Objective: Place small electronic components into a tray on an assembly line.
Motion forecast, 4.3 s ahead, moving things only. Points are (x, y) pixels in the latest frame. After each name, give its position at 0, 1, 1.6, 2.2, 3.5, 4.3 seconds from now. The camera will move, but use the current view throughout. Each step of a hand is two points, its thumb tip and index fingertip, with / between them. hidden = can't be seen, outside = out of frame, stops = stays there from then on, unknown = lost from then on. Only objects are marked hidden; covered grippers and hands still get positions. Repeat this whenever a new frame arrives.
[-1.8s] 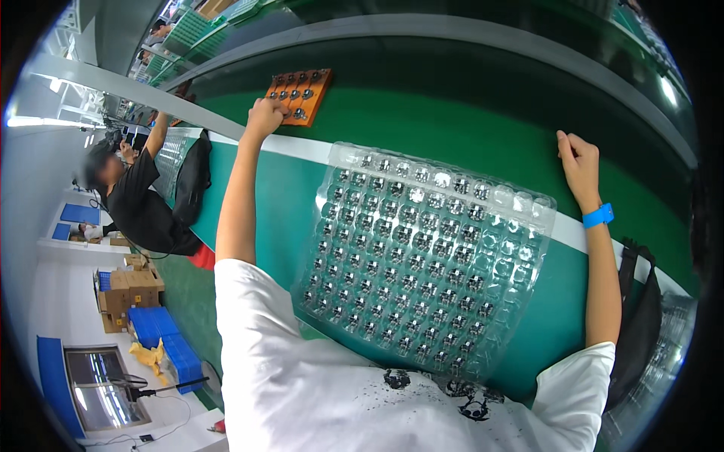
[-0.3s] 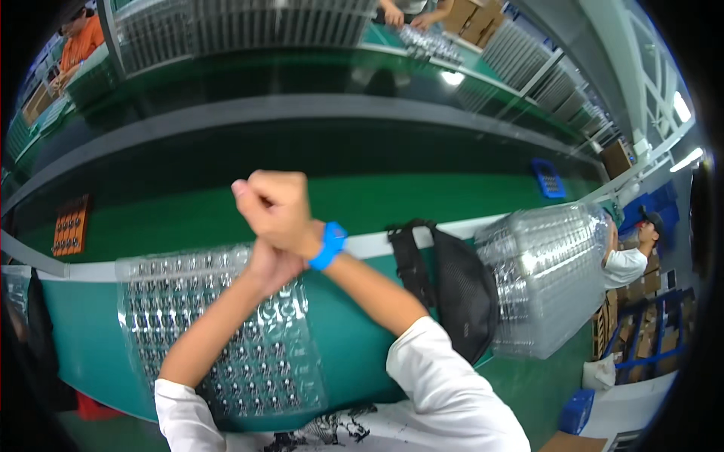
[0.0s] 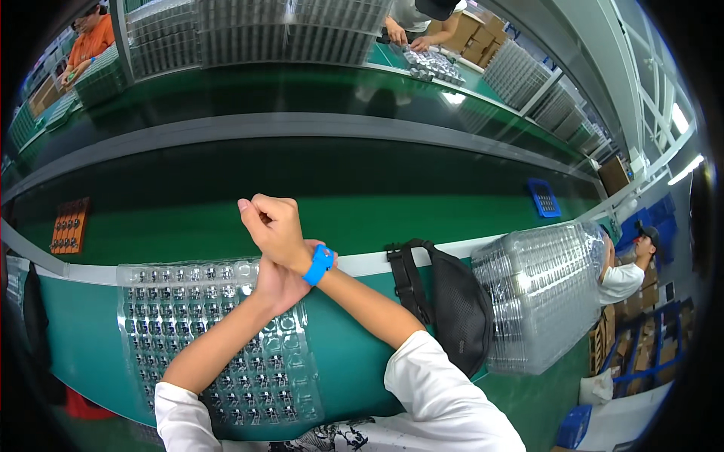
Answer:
left hand: (282, 231)/(317, 245) (300, 259)/(316, 263) (311, 283)/(319, 272) (324, 280)/(337, 260) (318, 231)/(344, 249) (335, 244)/(351, 253)
right hand: (242, 201)/(258, 224) (260, 179)/(280, 200) (261, 182)/(269, 190) (269, 196)/(281, 209) (323, 155)/(321, 166) (325, 149)/(320, 158)

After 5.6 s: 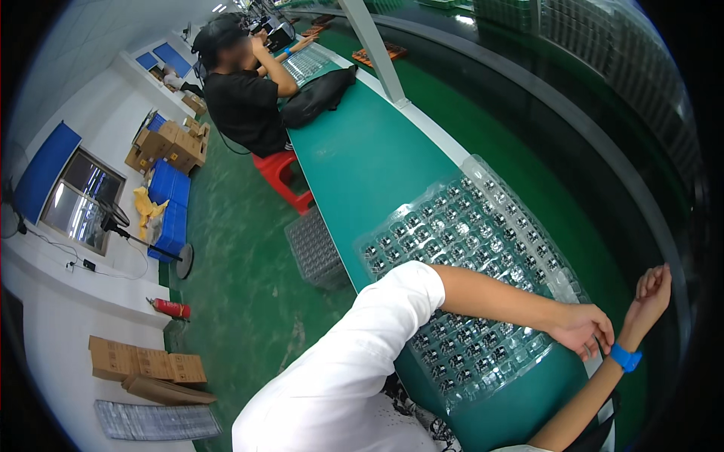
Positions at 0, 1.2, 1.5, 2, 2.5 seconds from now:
left hand: (605, 329)/(610, 345) (611, 319)/(611, 353) (614, 313)/(620, 341) (614, 321)/(609, 357) (603, 385)/(591, 406)
right hand: (664, 265)/(654, 271) (664, 291)/(649, 314) (665, 277)/(653, 300) (675, 288)/(667, 286) (644, 279)/(631, 308)

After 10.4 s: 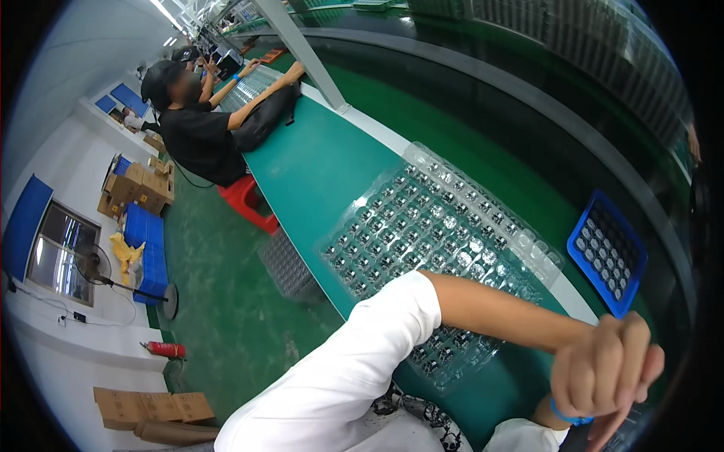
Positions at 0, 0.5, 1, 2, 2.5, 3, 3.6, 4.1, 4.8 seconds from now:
clear plastic component tray: (436, 260) (436, 260) (436, 260) (436, 260) (433, 260) (415, 252) (435, 271) (439, 268) (440, 278)
blue tray of gray housings: (608, 251) (608, 251) (608, 251) (570, 208) (533, 163) (449, 207) (430, 233) (419, 235) (419, 235)
left hand: (636, 343)/(633, 354) (632, 380)/(630, 392) (633, 307)/(635, 322) (406, 150)/(414, 131) (391, 178)/(408, 156) (385, 162)/(402, 146) (361, 197)/(378, 178) (336, 225)/(348, 200) (327, 279)/(338, 276)

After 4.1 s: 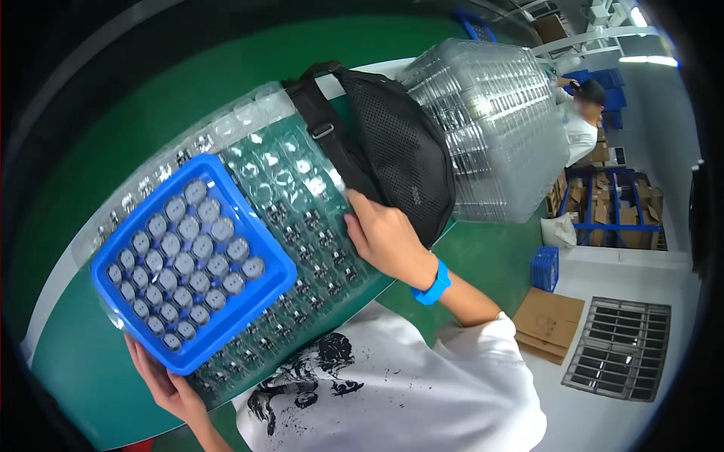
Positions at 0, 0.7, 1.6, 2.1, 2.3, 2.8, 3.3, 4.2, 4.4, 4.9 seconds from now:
clear plastic component tray: (232, 243) (248, 248) (207, 287) stops
small black circuit board: hidden hidden (209, 383) (190, 390) (168, 351) (169, 335) (168, 327) stops
small black circuit board: hidden hidden (220, 389) (220, 389) (220, 389) (220, 389) (220, 389) (220, 376) (209, 378) (183, 317)
small black circuit board: hidden hidden hidden (325, 306) (325, 306) (325, 306) (325, 306) (321, 289) (253, 284) (231, 274)
left hand: (164, 364)/(131, 341) (236, 385)/(233, 374) (222, 396)/(210, 386) (194, 395)/(191, 397) (171, 356)/(167, 358) (168, 340)/(164, 339) (165, 334)/(162, 330) (238, 384)/(228, 380) (218, 380)/(213, 382) (188, 323)/(183, 323)
right hand: (349, 220)/(348, 193) (363, 286)/(365, 277) (275, 265)/(272, 258) (274, 263)/(272, 258) (273, 260)/(272, 255) (271, 256)/(267, 251) (266, 255)/(264, 249) (338, 280)/(337, 279) (283, 275)/(271, 275) (250, 267)/(245, 264)

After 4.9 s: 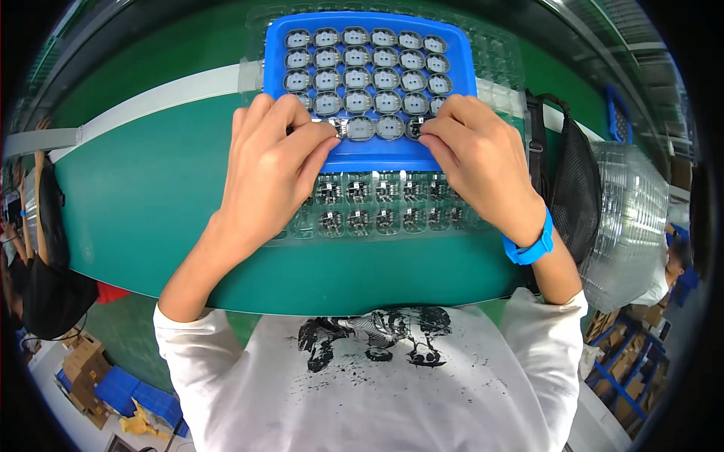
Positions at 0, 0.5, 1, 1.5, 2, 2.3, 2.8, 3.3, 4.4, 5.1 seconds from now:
small black circuit board: (330, 221) (330, 221) (330, 221) (333, 220) (329, 168) (366, 124) (363, 125) stops
small black circuit board: (456, 215) (456, 215) (456, 215) (461, 216) (442, 116) (394, 122) (385, 126) (391, 123) stops
small black circuit board: (358, 220) (358, 220) (358, 220) (358, 220) (358, 220) (358, 220) (358, 220) (361, 220) (306, 100) (317, 105)
small black circuit board: (436, 216) (436, 216) (436, 216) (436, 216) (436, 216) (436, 216) (436, 216) (439, 217) (445, 109) (455, 111)
left hand: (326, 144)/(325, 136) (321, 146)/(321, 137) (318, 150)/(314, 139) (316, 247)/(324, 220) (317, 187)/(317, 179) (354, 137)/(352, 131) (356, 141)/(352, 138) (348, 255)/(354, 233) (289, 103)/(285, 96) (288, 109)/(294, 105)
right hand: (434, 138)/(435, 129) (430, 139)/(434, 134) (429, 142)/(430, 134) (469, 241)/(474, 229) (460, 126)/(462, 119) (410, 138)/(411, 130) (403, 143)/(403, 134) (454, 244)/(458, 228) (459, 122)/(457, 115) (467, 124)/(464, 116)

